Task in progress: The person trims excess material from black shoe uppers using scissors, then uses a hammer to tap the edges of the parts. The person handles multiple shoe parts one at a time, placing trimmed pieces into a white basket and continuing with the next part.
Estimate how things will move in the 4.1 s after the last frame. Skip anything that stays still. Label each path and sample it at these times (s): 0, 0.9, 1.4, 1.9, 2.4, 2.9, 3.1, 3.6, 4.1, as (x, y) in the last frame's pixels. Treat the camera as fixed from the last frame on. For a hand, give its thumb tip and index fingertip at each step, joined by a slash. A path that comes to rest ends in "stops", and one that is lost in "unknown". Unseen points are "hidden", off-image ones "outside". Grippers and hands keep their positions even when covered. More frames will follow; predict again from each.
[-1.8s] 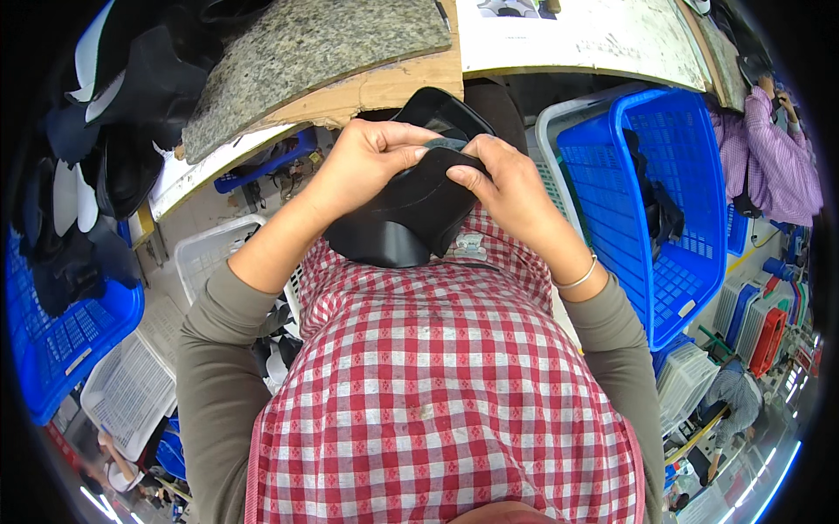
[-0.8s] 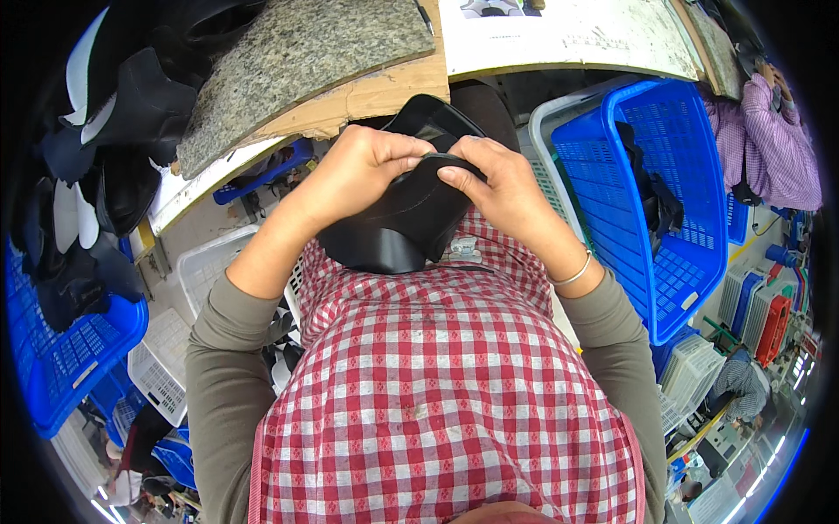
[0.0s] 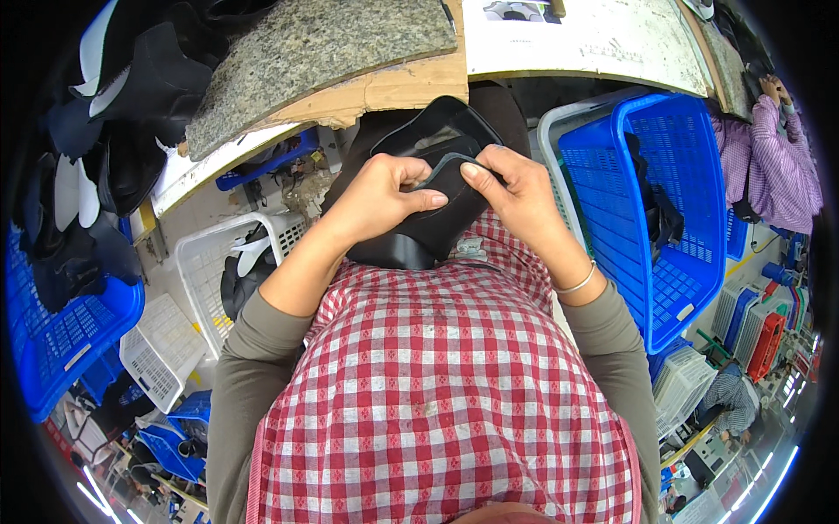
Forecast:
black leather shoe upper: (426, 194) (458, 196) (442, 198) (446, 202) (460, 203) (453, 199) (454, 194) (443, 209) (436, 206)
left hand: (441, 200)/(420, 200) (442, 212)/(438, 180) (428, 193)/(442, 176) (430, 195)/(444, 180) (441, 198)/(451, 180) (451, 190)/(451, 175) (448, 173)/(446, 161) (441, 179)/(442, 183) (450, 217)/(456, 199)
right hand: (464, 172)/(478, 173) (500, 193)/(495, 167) (481, 199)/(475, 169) (476, 203)/(471, 175) (471, 186)/(485, 172) (464, 182)/(479, 170) (464, 183)/(476, 161) (465, 205)/(478, 183) (475, 209)/(474, 199)

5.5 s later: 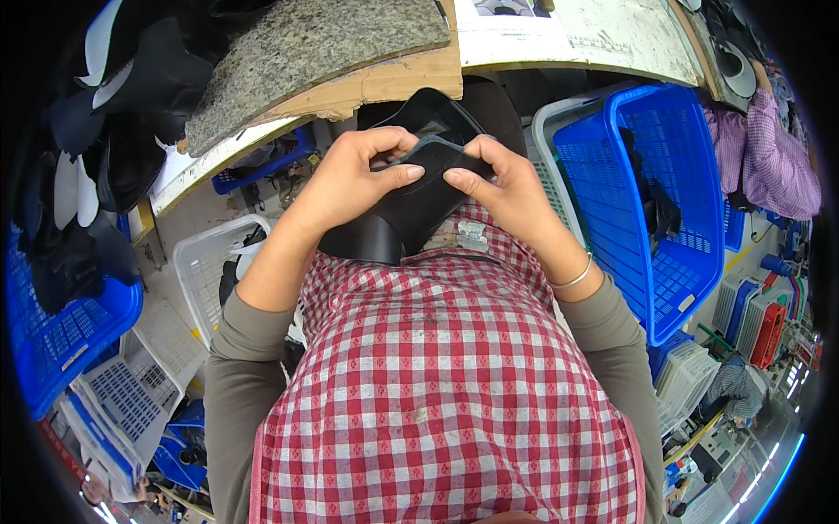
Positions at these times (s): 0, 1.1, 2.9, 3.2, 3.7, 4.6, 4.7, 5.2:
metal hammer with wooden handle: (547, 5) (547, 5) outside (470, 4) (427, 11) outside outside (445, 47)
black leather shoe upper: (409, 186) (407, 148) outside outside outside outside outside (305, 8)
left hand: (421, 172)/(421, 162) (429, 260)/(437, 229) (329, 4)/outside outside outside outside unknown
right hand: (445, 176)/(460, 169) (482, 244)/(481, 226) (602, 11)/(596, 24) (496, 27)/(512, 34) (447, 14)/(470, 10) (488, 11)/(504, 43) (527, 7)/(527, 37) (463, 63)/(484, 73)

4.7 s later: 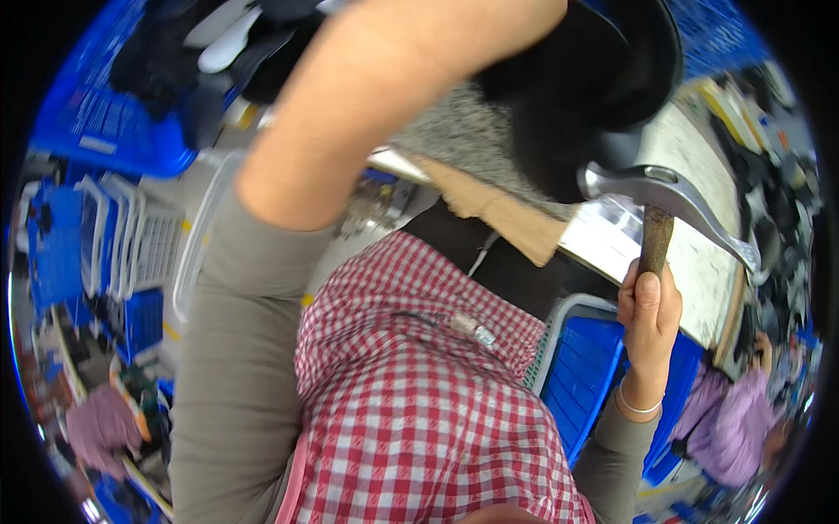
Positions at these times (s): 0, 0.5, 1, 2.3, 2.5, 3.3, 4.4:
metal hammer with wooden handle: (658, 225) (569, 220) (584, 237) (610, 205) (588, 217) (536, 269) (574, 208)
black leather shoe upper: (583, 85) (527, 127) (576, 127) (537, 163) (539, 162) (218, 246) hidden
black leather shoe upper: hidden (604, 73) (604, 73) (604, 73) (604, 73) (604, 73) (588, 155)
left hand: outside (519, 133)/(573, 92) (608, 108)/(650, 98) (535, 166)/(535, 108) (538, 164)/(538, 107) (197, 286)/(184, 241) (506, 140)/(564, 128)
right hand: (644, 269)/(626, 278) (569, 247)/(573, 260) (579, 270)/(579, 280) (608, 234)/(617, 250) (595, 240)/(602, 244) (533, 300)/(538, 299) (571, 233)/(586, 243)

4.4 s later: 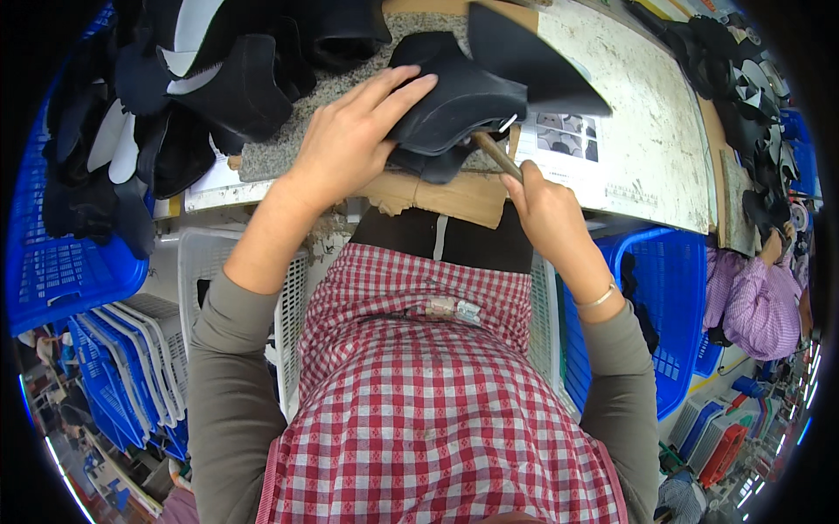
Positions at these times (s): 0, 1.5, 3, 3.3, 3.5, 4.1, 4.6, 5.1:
metal hammer with wooden handle: (496, 152) (517, 145) (515, 138) (571, 126) (507, 139) (541, 148) (532, 139) (485, 115)
black leather shoe upper: (465, 98) (471, 111) (473, 83) (377, 83) (410, 128) (501, 81) (466, 84) (427, 93)
left hand: (387, 122)/(434, 81) (493, 66)/(486, 58) (417, 96)/(395, 81) outside (499, 64)/(515, 42) (517, 121)/(538, 82) (424, 107)/(452, 63) (419, 94)/(425, 48)
right hand: (503, 180)/(526, 182) (523, 170)/(544, 176) (523, 170)/(533, 192) (565, 203)/(574, 193) (514, 170)/(535, 179) (540, 167)/(547, 168) (534, 167)/(539, 169) (503, 147)/(527, 146)

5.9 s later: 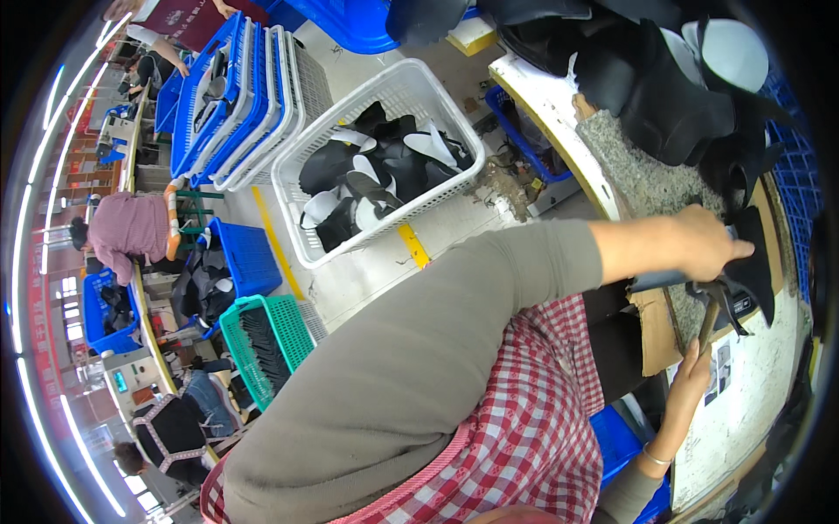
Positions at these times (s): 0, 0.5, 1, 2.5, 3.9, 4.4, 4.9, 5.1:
metal hammer with wooden handle: (709, 318) (689, 369) (662, 343) (660, 373) (669, 362) (691, 364) (731, 361) (711, 327)
black leather shoe upper: (732, 265) (376, 160) (376, 193) hidden hidden hidden hidden hidden
black leather shoe upper: (734, 164) (734, 164) (734, 164) (734, 164) (734, 164) (730, 290) (719, 296) (726, 304)
white plastic basket: (376, 164) (376, 164) (392, 170) (471, 180) stops
left hand: (718, 279)/(747, 253) (362, 186)/(340, 152) (354, 267)/(341, 259) (584, 149)/(596, 144) unknown
right hand: (695, 341)/(691, 344) (671, 394)/(654, 408) (643, 370)/(635, 383) (642, 389)/(627, 399) (649, 393)/(634, 387) (670, 381)/(668, 387) (709, 376)/(704, 389) (699, 352)/(702, 362)

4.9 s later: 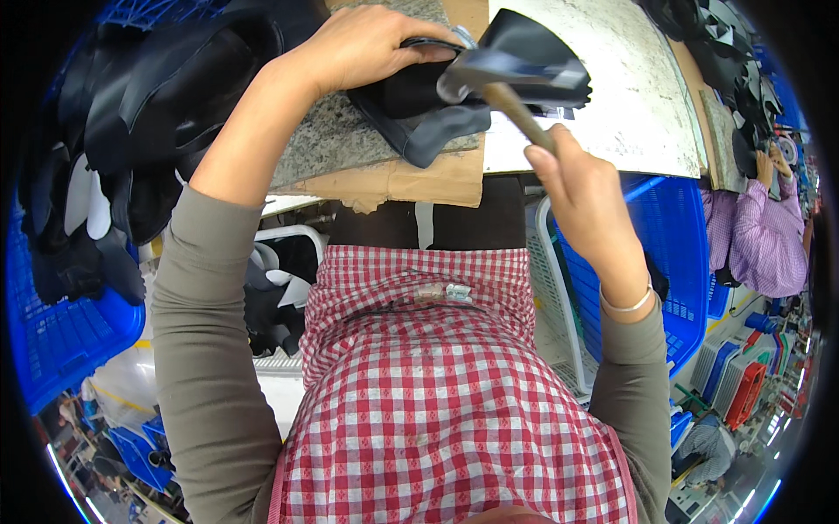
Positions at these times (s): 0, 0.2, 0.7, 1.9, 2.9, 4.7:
metal hammer with wooden handle: (511, 105) (453, 126) (497, 125) (540, 132) (508, 94) (474, 217)
black leather shoe upper: (439, 92) (450, 85) (448, 90) (373, 47) (391, 111) (242, 315)
black leather shoe upper: (170, 98) (170, 98) (170, 98) (170, 98) (170, 98) (246, 95)
right hand: (511, 149)/(534, 152) (474, 155)/(497, 147) (508, 155)/(526, 157) (543, 197)/(556, 188) (519, 131)/(540, 138) (478, 242)/(502, 238)

